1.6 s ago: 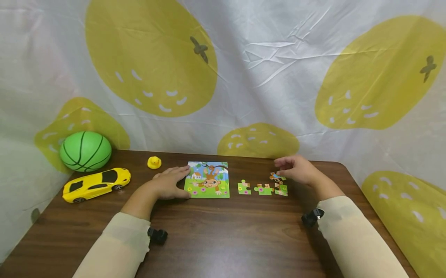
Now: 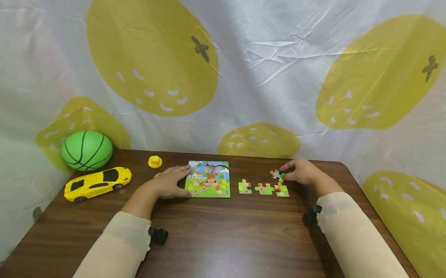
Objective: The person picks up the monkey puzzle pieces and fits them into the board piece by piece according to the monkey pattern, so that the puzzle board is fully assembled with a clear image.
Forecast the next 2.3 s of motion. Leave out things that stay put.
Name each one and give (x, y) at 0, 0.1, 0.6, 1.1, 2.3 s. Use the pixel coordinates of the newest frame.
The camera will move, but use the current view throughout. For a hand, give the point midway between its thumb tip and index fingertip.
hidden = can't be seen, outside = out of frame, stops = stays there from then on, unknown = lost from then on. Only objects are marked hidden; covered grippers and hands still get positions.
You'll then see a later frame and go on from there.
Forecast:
blue, green and orange puzzle piece: (277, 175) (278, 175) (278, 173) (270, 171) (223, 173)
right hand: (280, 173) (279, 172) (276, 171) (270, 166) (225, 168)

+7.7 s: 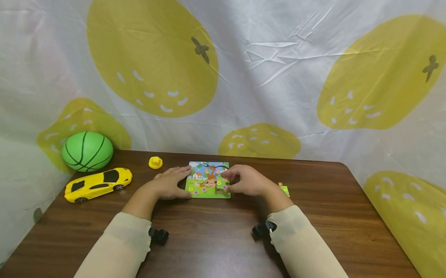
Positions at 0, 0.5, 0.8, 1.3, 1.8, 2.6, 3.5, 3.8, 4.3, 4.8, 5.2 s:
green corner puzzle piece with yellow and pink flowers: (222, 184) (203, 185) (199, 185) (196, 186) stops
right hand: (226, 180) (209, 179) (205, 180) (201, 183) (200, 184) (199, 184) (199, 183) (209, 177) (248, 175) (265, 181) (265, 184)

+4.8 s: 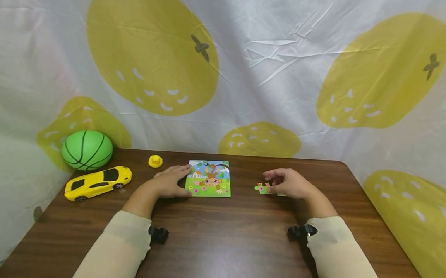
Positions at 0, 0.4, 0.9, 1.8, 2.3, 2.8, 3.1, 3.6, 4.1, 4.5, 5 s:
green edge puzzle piece with pink flower: (264, 188) (264, 188) (265, 188) (236, 186) (217, 185) (209, 186) stops
right hand: (265, 180) (266, 183) (265, 185) (238, 180) (220, 177) (211, 179) (211, 181) (211, 183) (210, 184) (217, 175) (249, 174)

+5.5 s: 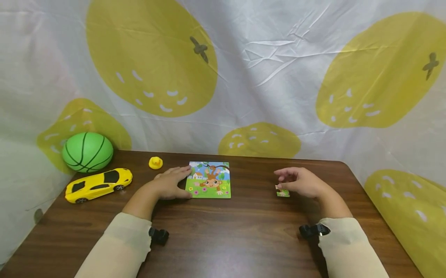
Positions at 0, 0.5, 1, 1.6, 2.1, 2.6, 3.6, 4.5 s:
green and orange corner puzzle piece: (283, 191) (282, 190) (282, 190) (282, 189) (256, 183) (228, 184) (223, 189) (223, 190)
right hand: (275, 178) (281, 183) (282, 187) (280, 186) (257, 180) (233, 180) (224, 185) (225, 186)

